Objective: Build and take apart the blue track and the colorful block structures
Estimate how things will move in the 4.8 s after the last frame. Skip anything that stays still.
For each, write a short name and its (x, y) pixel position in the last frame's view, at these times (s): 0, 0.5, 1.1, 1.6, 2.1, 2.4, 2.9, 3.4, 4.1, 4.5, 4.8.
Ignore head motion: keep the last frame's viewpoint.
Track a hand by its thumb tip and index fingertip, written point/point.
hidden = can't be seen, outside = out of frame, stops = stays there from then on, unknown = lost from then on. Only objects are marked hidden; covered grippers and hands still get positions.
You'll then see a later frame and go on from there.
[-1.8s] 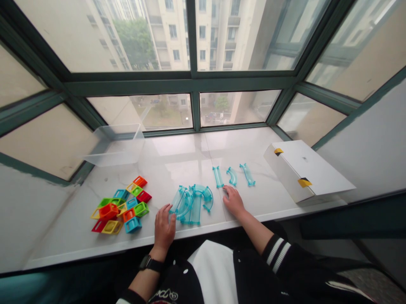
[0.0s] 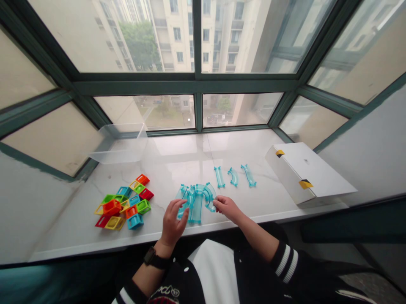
translucent blue curved track: (211, 195) (226, 185) (235, 174) stops
left hand: (186, 210)/(186, 203) (224, 193)/(223, 193) (239, 184)/(235, 177) (239, 185)/(231, 177) (238, 185)/(230, 178) (238, 186)/(230, 178) (237, 187)/(228, 178) (237, 188)/(229, 178) (192, 182)/(186, 172) (175, 210)/(171, 199) (173, 211)/(171, 200)
right hand: (213, 202)/(216, 208) (230, 198)/(232, 189) (240, 184)/(237, 181) (237, 183)/(234, 180) (237, 184)/(234, 181) (237, 184)/(234, 181) (238, 188)/(237, 179) (238, 188)/(239, 179) (236, 198)/(234, 196) (215, 207)/(209, 200) (215, 208)/(208, 202)

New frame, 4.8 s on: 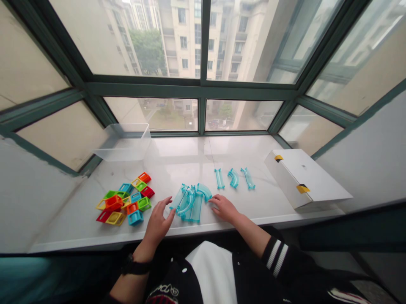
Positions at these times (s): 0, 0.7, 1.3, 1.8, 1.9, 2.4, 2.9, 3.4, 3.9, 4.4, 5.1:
translucent blue curved track: (205, 190) (208, 188) (205, 189) (208, 189) (207, 189) (213, 188) (230, 178) (235, 174) stops
left hand: (173, 209)/(172, 198) (179, 209)/(179, 199) (195, 210)/(199, 201) (207, 209)/(210, 199) (208, 210)/(211, 199) (215, 211)/(219, 200) (230, 200)/(233, 189) (236, 191)/(238, 182) stops
right hand: (214, 208)/(208, 202) (215, 203)/(211, 198) (215, 205)/(210, 201) (216, 205)/(212, 199) (215, 205)/(211, 198) (220, 201)/(217, 199) (236, 191)/(232, 190) (239, 183)/(236, 182) (238, 183)/(234, 182) (238, 184)/(235, 180) (238, 187)/(239, 181)

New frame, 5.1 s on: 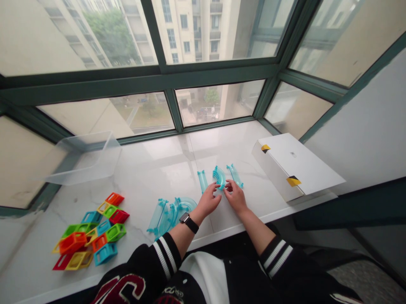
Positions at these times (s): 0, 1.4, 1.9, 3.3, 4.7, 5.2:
translucent blue straight track: (157, 217) (157, 217) (157, 217) (146, 208) (194, 199) (201, 185)
left hand: (220, 196)/(221, 186) (183, 194)/(183, 185) (127, 230)/(123, 222) (143, 218)/(147, 216) (191, 215)/(192, 205) (200, 201)/(201, 195)
right hand: (225, 189)/(226, 182) (228, 195)/(227, 189) (227, 195)/(227, 192) (224, 203)/(221, 200) (202, 217)/(198, 216) (210, 200)/(205, 198)

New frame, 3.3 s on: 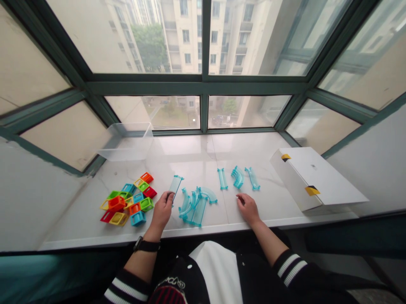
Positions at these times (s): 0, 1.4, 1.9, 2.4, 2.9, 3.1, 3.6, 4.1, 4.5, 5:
translucent blue straight track: (174, 187) (216, 188) (222, 179) stops
left hand: (173, 194)/(174, 195) (213, 201)/(213, 193) (221, 191)/(220, 187) (225, 188)/(222, 184) stops
right hand: (239, 199)/(236, 197) (222, 204)/(218, 202) (228, 193)/(224, 190) (230, 188)/(226, 186) (228, 186)/(224, 183) (229, 187)/(224, 184) (228, 188)/(224, 181) (229, 192)/(228, 183) stops

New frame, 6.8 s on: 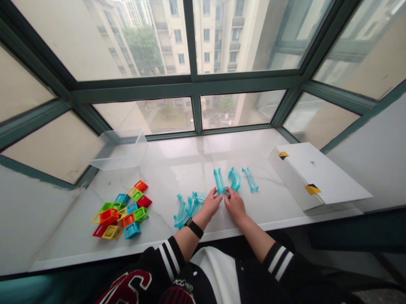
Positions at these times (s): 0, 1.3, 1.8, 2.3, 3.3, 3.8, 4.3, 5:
translucent blue curved track: (187, 212) (187, 212) (187, 212) (184, 212) (168, 204) (196, 200) (207, 197) (235, 180)
left hand: (223, 196)/(216, 187) (166, 209)/(166, 205) (185, 221)/(181, 210) (181, 221)/(179, 215) (177, 214)/(170, 211) (201, 210)/(199, 201) (207, 207)/(208, 196) (231, 194)/(231, 186)
right hand: (228, 197)/(225, 187) (225, 203)/(221, 194) (225, 203)/(220, 196) (225, 203)/(221, 196) (226, 203)/(221, 196) (208, 219)/(200, 209) (211, 214)/(206, 204) (239, 193)/(236, 191)

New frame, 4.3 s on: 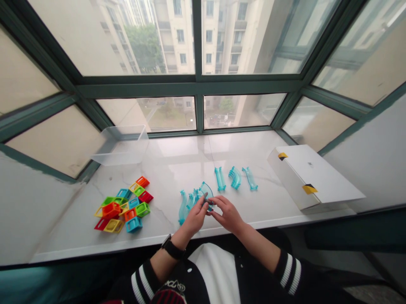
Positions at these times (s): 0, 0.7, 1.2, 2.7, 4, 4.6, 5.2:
translucent blue curved track: (208, 193) (235, 178) (238, 175) stops
left hand: (208, 203)/(209, 193) (231, 191)/(232, 184) (240, 188)/(238, 177) (237, 188)/(234, 177) (238, 188)/(233, 176) (193, 187)/(192, 182) (184, 209)/(181, 205)
right hand: (212, 210)/(208, 200) (239, 191)/(236, 188) (244, 183)/(241, 181) (241, 183)/(238, 180) (241, 184)/(238, 180) (242, 194)/(238, 191) (217, 217)/(211, 213)

